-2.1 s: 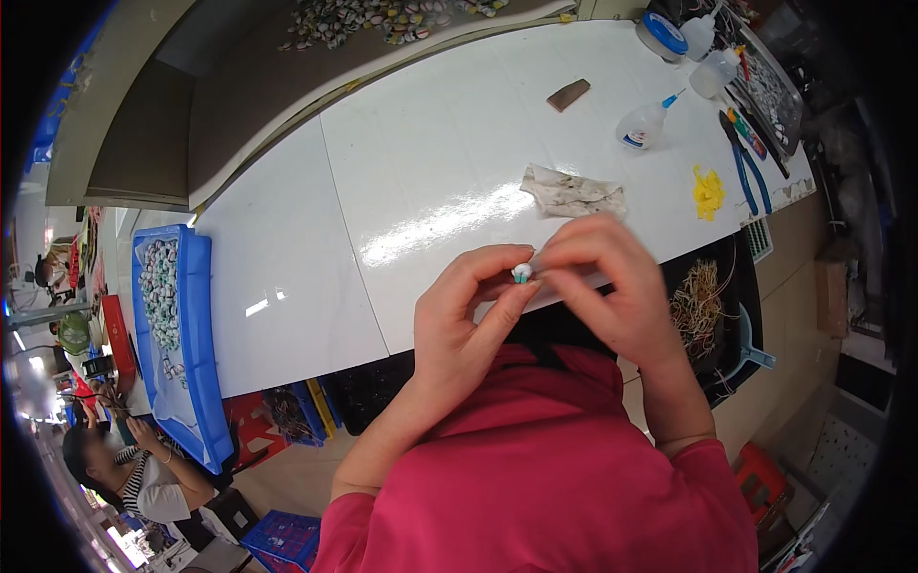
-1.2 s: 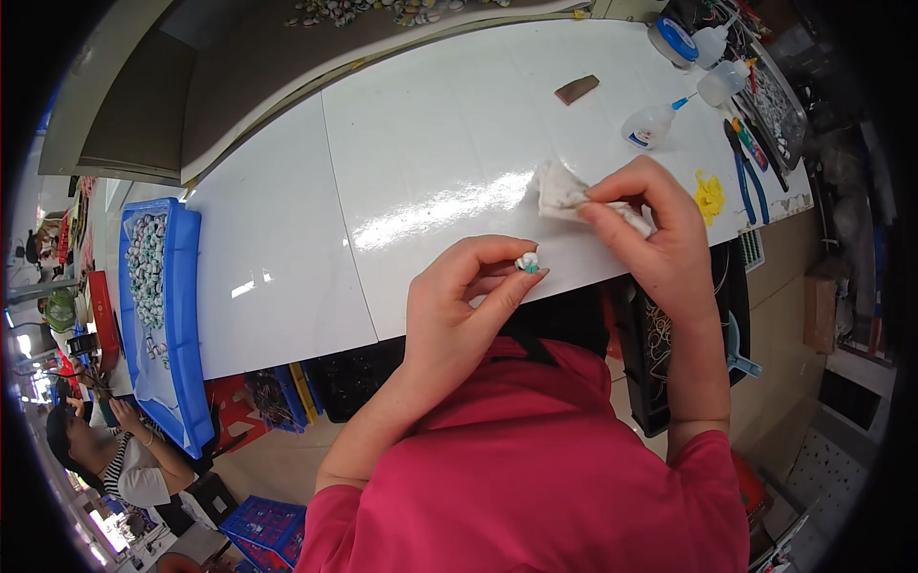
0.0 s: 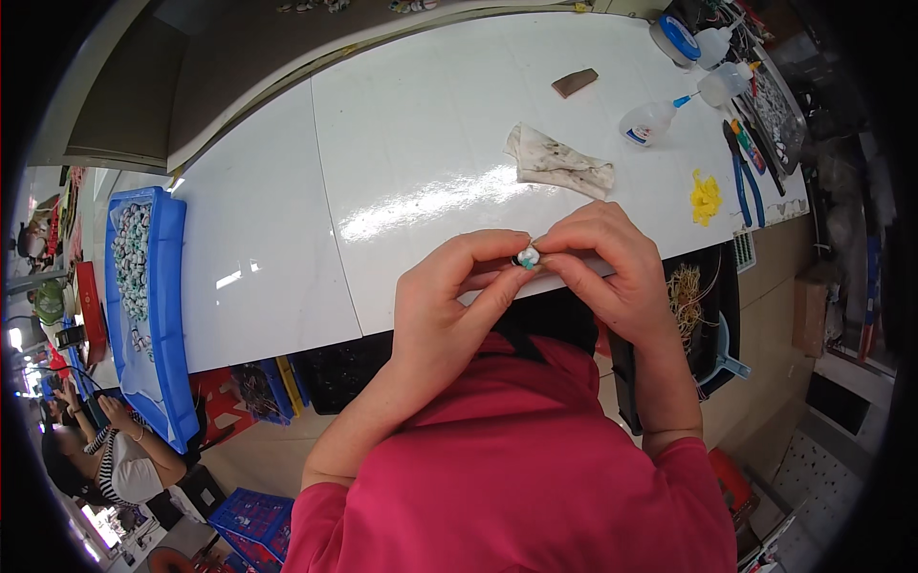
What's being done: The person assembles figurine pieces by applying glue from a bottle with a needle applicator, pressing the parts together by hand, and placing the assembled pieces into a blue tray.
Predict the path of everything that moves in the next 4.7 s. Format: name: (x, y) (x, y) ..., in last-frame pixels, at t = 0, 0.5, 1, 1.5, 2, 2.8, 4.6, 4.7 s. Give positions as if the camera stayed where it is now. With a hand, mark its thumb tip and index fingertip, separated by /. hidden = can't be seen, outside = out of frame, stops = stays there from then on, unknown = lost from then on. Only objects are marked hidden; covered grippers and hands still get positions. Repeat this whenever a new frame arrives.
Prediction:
small white and teal figurine: (528, 256) (519, 255) (510, 254) (496, 254) (501, 263) (490, 269) (455, 270) (457, 270)
glue bottle with blue needle tip: (648, 122) (648, 122) (648, 122) (648, 122) (648, 122) (648, 122) (658, 273) (650, 269)
left hand: (519, 272)/(518, 243) (509, 268)/(513, 242) (496, 267)/(502, 240) (472, 270)/(494, 233) (475, 267)/(493, 250) (466, 266)/(482, 251) (457, 293)/(462, 232) (459, 296)/(463, 234)
right hand: (550, 259)/(549, 244) (540, 262)/(540, 250) (525, 262)/(525, 250) (511, 263)/(512, 249) (509, 271)/(517, 254) (504, 280)/(512, 271) (575, 332)/(602, 270) (564, 324)/(593, 266)

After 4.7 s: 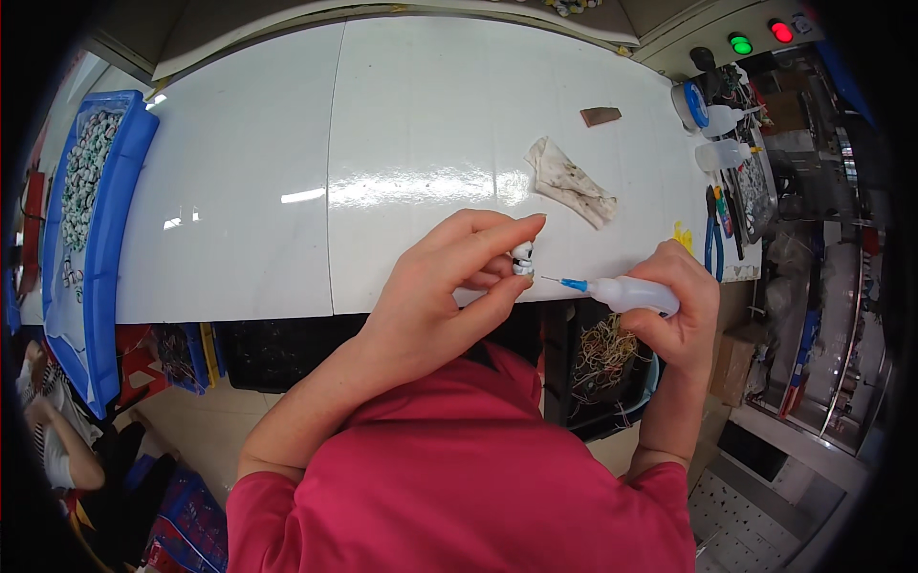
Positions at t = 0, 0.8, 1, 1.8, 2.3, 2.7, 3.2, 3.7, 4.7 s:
small white and teal figurine: (524, 258) (540, 261) (541, 262) (618, 267) (610, 266) (592, 262) (578, 259) (580, 264) (571, 263)
glue bottle with blue needle tip: (631, 295) (630, 288) (630, 289) (699, 152) (688, 152) stops
left hand: (516, 284)/(543, 224) (525, 282)/(559, 226) (526, 283)/(561, 229) (608, 288)/(627, 247) (600, 284)/(619, 243) (576, 282)/(600, 237) (564, 280)/(588, 229) (567, 283)/(588, 236) (560, 286)/(565, 265)
right hand: (604, 328)/(632, 282) (608, 316)/(633, 279) (608, 316)/(634, 279) (723, 175)/(730, 159) (742, 236)/(738, 228) (742, 234)/(741, 225) (589, 280)/(598, 259) (592, 279)/(599, 265) (582, 283)/(590, 268)

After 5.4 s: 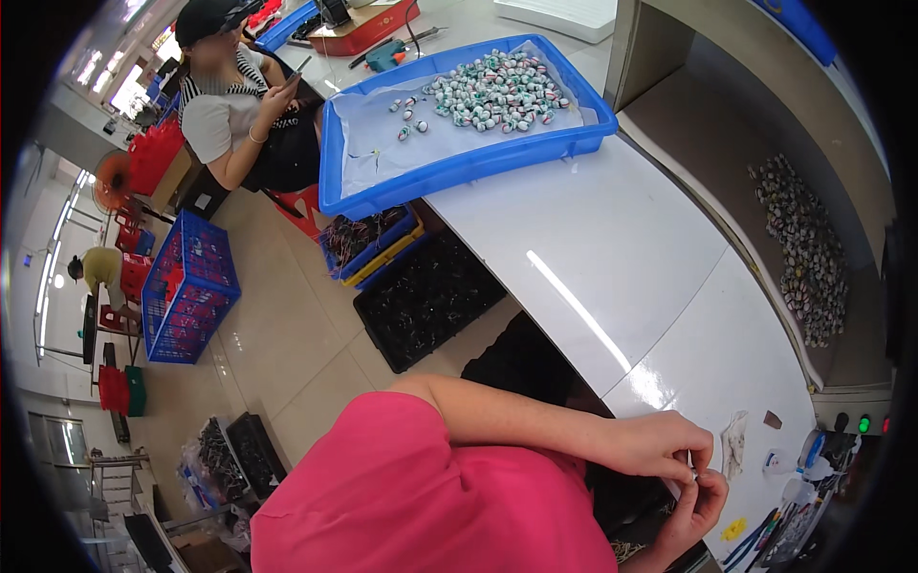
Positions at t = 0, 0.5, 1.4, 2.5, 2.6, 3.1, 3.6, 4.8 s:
small white and teal figurine: (694, 473) (700, 473) (675, 473) (670, 470) (671, 470) (672, 467) (661, 465) (657, 455)
left hand: (687, 476)/(692, 465) (693, 485)/(698, 471) (660, 485)/(668, 469) (657, 481)/(664, 467) (657, 481)/(664, 468) (657, 479)/(664, 464) (653, 481)/(661, 469) (641, 459)/(668, 444)
right hand: (693, 481)/(701, 477) (698, 481)/(703, 478) (675, 481)/(682, 479) (672, 478)/(678, 476) (672, 477)/(679, 476) (676, 479)/(684, 474) (658, 483)/(671, 481) (654, 469)/(665, 467)

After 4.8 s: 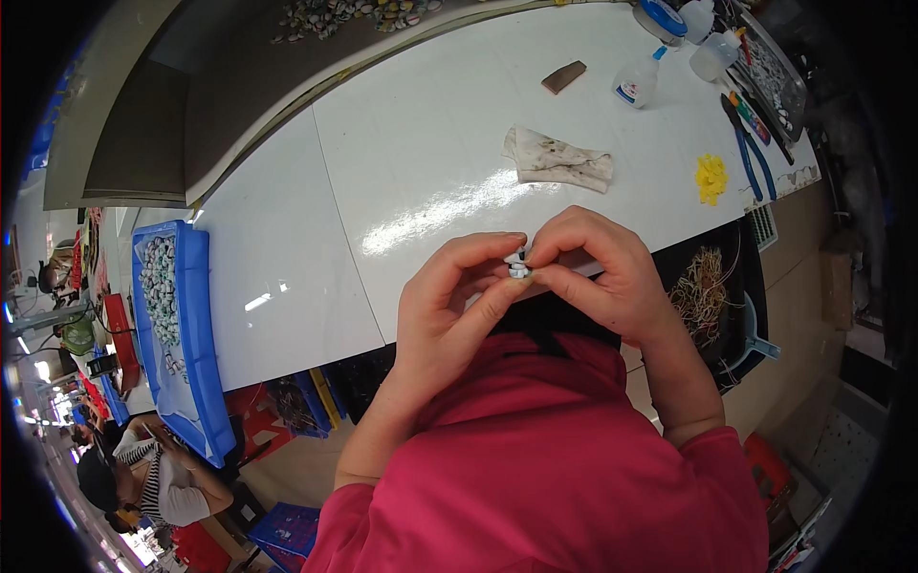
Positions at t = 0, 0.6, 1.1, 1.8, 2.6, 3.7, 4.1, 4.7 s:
small white and teal figurine: (518, 265) (550, 240) hidden hidden hidden hidden hidden hidden
left hand: (513, 287)/(511, 243) (535, 265)/(534, 220) (148, 292)/(132, 278) (372, 21)/(367, 11) (544, 225)/(556, 195) (567, 255)/(567, 222) (550, 243)/(536, 215) (533, 228)/(554, 201)
right hand: (539, 273)/(539, 259) (569, 254)/(575, 235) (583, 275)/(588, 265) (586, 244)/(590, 232) (576, 249)/(587, 224) (587, 244)/(599, 225) (616, 261)/(631, 250) (744, 169)/(749, 164)

